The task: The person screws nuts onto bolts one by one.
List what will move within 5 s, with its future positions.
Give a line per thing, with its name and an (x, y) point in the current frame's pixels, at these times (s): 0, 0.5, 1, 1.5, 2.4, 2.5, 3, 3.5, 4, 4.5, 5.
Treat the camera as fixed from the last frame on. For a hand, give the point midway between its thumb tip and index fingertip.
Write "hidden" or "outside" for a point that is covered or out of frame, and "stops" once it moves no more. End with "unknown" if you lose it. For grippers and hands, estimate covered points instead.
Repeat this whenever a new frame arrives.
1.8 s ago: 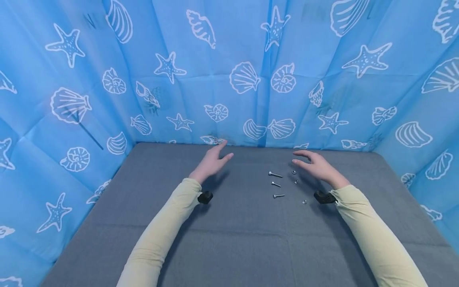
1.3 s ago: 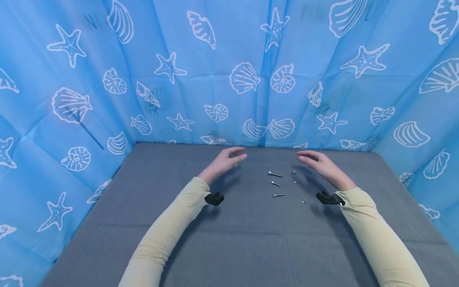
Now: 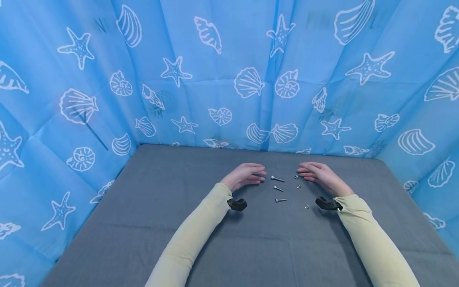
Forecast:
long silver bolt: (278, 179) (278, 179) (278, 179) (277, 180) (278, 181) (278, 181) (277, 181) (275, 180) (274, 171) (272, 164) (270, 167)
silver hex nut: (296, 176) (296, 176) (296, 176) (296, 177) (296, 178) (297, 178) (296, 178) (297, 176) (297, 166) (288, 164) (279, 165)
left hand: (268, 168) (272, 172) (275, 175) (276, 176) (278, 180) (278, 180) (277, 181) (276, 179) (275, 172) (272, 166) (269, 168)
right hand: (307, 165) (305, 167) (303, 174) (302, 177) (301, 179) (301, 179) (300, 179) (303, 176) (303, 167) (293, 164) (284, 165)

